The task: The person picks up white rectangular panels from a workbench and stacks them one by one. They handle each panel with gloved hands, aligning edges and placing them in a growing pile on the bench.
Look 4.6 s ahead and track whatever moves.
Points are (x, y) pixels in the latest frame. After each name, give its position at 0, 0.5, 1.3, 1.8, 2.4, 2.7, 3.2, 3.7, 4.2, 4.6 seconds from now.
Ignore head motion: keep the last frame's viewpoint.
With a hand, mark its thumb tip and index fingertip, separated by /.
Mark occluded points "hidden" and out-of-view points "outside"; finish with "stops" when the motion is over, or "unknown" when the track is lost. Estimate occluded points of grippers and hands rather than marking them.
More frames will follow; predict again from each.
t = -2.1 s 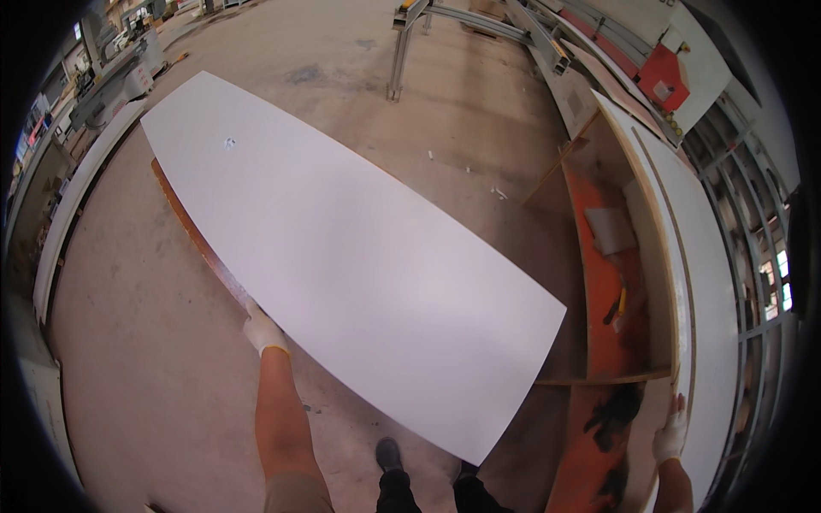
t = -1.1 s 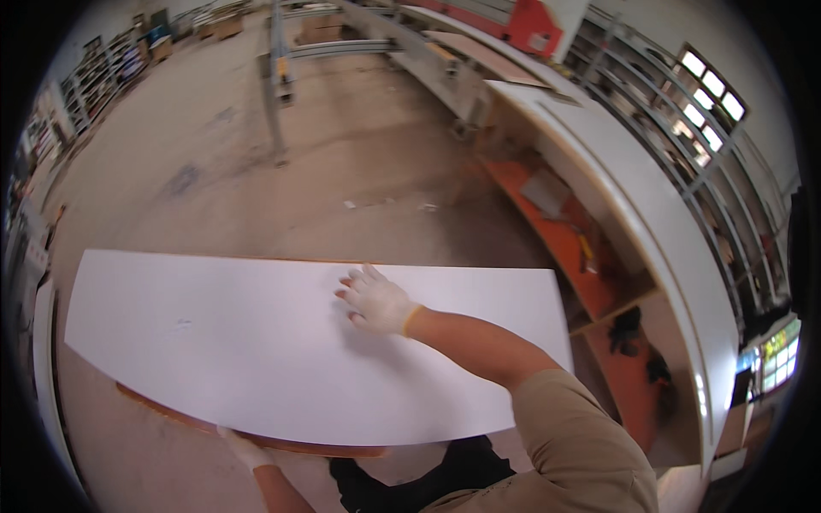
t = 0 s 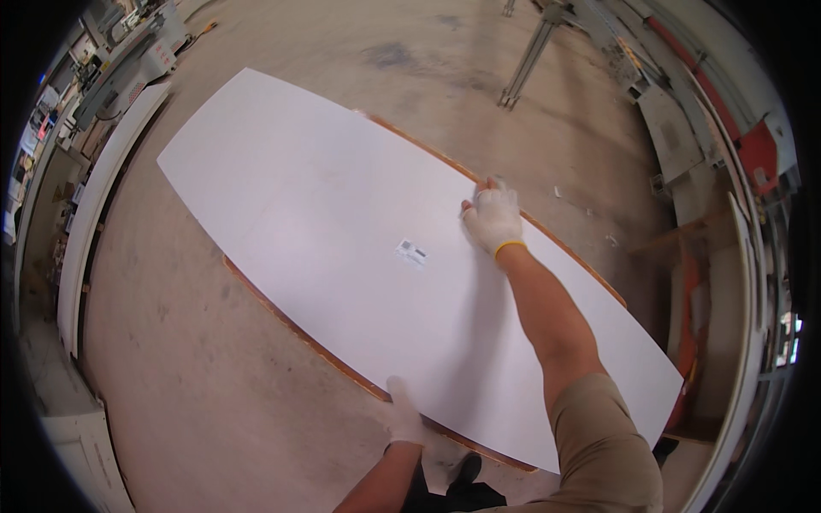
long white panel with label: (398, 276) (494, 329) (592, 333) stops
large white panel with label: (778, 214) (778, 214) (778, 214) (753, 408) (734, 417) (730, 436) (722, 459) (715, 484) (701, 504) hidden
left hand: (393, 377)/(370, 383) (372, 374)/(355, 369) (649, 466)/(657, 453) (705, 459)/(715, 449) (707, 476)/(712, 475) (717, 477)/(722, 473) (707, 484)/(713, 478) unknown
right hand: (469, 202)/(482, 190) (546, 474)/(559, 448) (663, 507)/(679, 496) (711, 475)/(715, 470) (711, 480)/(709, 480) (702, 494)/(700, 493) unknown

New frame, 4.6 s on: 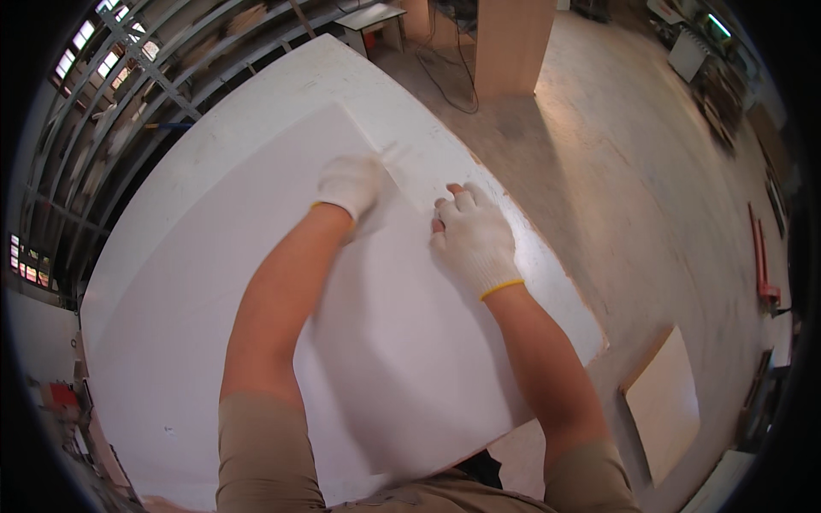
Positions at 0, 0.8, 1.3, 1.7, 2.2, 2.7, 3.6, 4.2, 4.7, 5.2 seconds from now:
large white panel with label: (231, 366) (217, 431) (171, 442) (193, 437) (183, 430) (170, 418) (199, 417) (173, 422) (172, 371) (158, 383)
thin edge banding strip: (387, 154) (408, 202) (440, 207) (428, 213) (458, 237) (280, 220) (207, 253) (170, 231) stops
left hand: (368, 170)/(362, 167) (243, 317)/(233, 309) (246, 401)/(238, 399) (322, 349)/(315, 338) (441, 274)/(439, 269) (188, 237)/(192, 240) (270, 305)/(269, 299) (284, 422)/(263, 415) (257, 352)/(236, 343) (249, 440)/(234, 435)
right hand: (440, 223)/(444, 212) (439, 215)/(436, 202) (406, 246)/(408, 234) (395, 284)/(395, 266) (433, 272)/(436, 262) (421, 299)/(420, 294) (283, 316)/(283, 297) (542, 331)/(550, 298) (476, 255)/(488, 228) (347, 384)/(328, 356)

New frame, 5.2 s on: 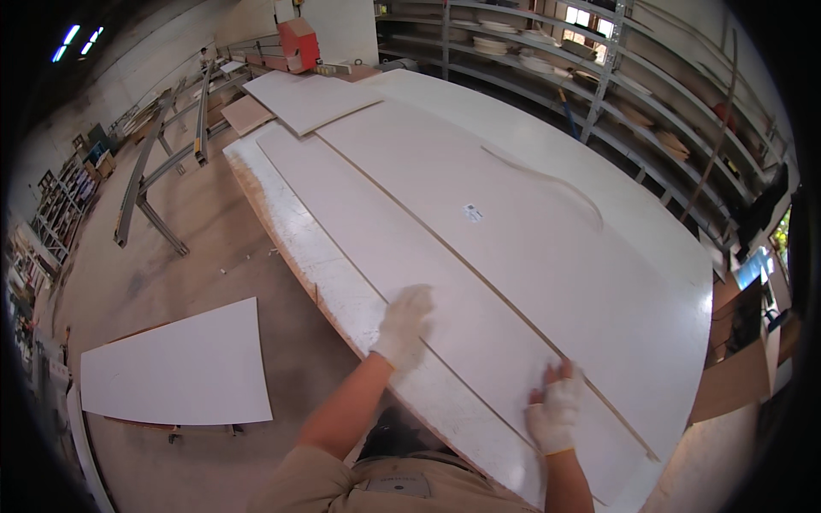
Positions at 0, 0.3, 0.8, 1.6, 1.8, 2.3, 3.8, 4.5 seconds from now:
white rectangular panel: (308, 100) (308, 100) (308, 100) (338, 123) (346, 129) (386, 209) (424, 473) (258, 461)
left hand: (427, 321)/(428, 303) (341, 244)/(353, 252) (324, 185)/(338, 202) (387, 210)/(388, 221) (395, 219)/(396, 231) (403, 329)/(408, 344) (371, 453)/(382, 443) (270, 489)/(275, 478)
right hand: (535, 395)/(553, 370) (479, 374)/(491, 350) (492, 379)/(503, 356) (495, 374)/(503, 358) (489, 369)/(498, 353) (454, 399)/(457, 379) outside (624, 488)/(637, 473)

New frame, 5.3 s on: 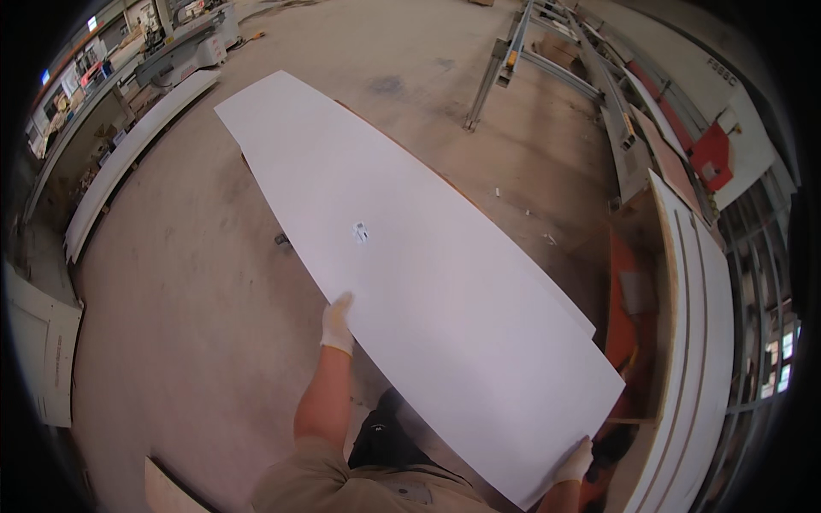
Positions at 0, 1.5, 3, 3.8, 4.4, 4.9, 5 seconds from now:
white rectangular panel: (398, 263) (394, 238) stops
white rectangular panel: (663, 102) (663, 102) (656, 178) (667, 229) (657, 304) (649, 356) (648, 366)
left hand: (347, 293)/(354, 291) (588, 418)/(570, 416) (667, 217)/(664, 226) (680, 296)/(669, 303) (638, 419)/(628, 421) (629, 429)/(626, 436) (643, 384)/(643, 389)
right hand: (588, 435)/(575, 433) (684, 450)/(690, 444) (683, 387)/(690, 377) (681, 379)/(689, 372) (652, 439)/(652, 435) (619, 509)/(622, 503) outside

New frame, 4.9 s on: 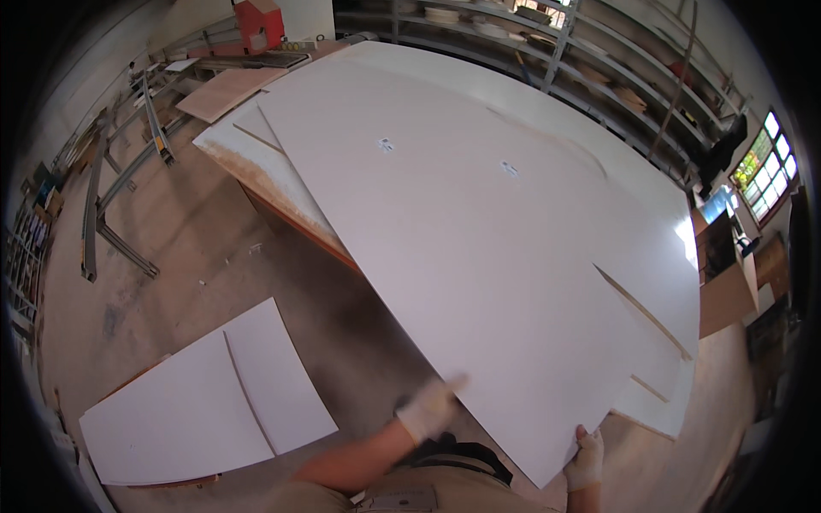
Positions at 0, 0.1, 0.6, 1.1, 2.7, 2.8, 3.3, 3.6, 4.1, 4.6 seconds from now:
white rectangular panel: (443, 250) (458, 267) (518, 338) (485, 370) (167, 445) (165, 441) (175, 434) stops
left hand: (464, 377)/(478, 377) (421, 324)/(436, 320) (426, 353)/(437, 346) (409, 429)/(421, 415) (193, 478)/(205, 477) (188, 476)/(199, 473) (247, 504)/outside outside (334, 475)/(344, 481) (325, 348)/(331, 348)
right hand: (579, 429)/(584, 410) (590, 450)/(594, 430) (633, 475)/(623, 466) (643, 473)/(639, 469) (296, 388)/(305, 391) (284, 386)/(295, 389) (333, 385)/(337, 386) (399, 447)/(401, 445) (476, 437)/(472, 424) (543, 240)/(544, 228)

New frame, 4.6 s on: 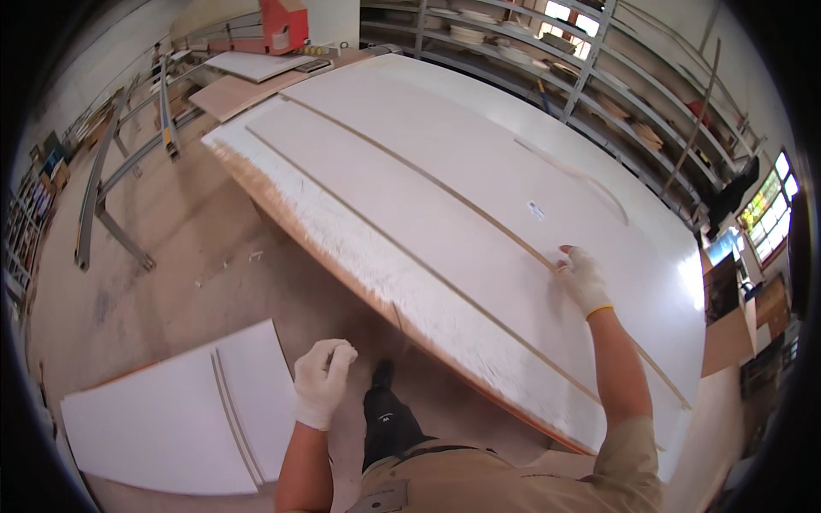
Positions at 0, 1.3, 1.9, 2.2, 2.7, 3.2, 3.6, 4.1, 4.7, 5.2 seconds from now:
white rectangular panel: (257, 64) (257, 64) (359, 38) (378, 31) (435, 35) (527, 107) (523, 242) (557, 367) (568, 373) (513, 322)
left hand: (344, 349)/(349, 349) (318, 130)/(326, 144) (337, 117)/(342, 134) (363, 129)/(362, 147) (428, 174)/(426, 191) (477, 248)/(471, 263) (508, 383)/(500, 391) (504, 479)/(503, 460) (471, 425)/(477, 421) (437, 404)/(435, 400)
right hand: (565, 264)/(566, 252) (606, 274)/(613, 267) (614, 282)/(618, 274) (612, 279)/(617, 271) (604, 271)/(608, 266) (575, 285)/(577, 269) (541, 415)/(535, 403) (567, 480)/(561, 463) (642, 422)/(649, 409) (588, 317)/(588, 332)

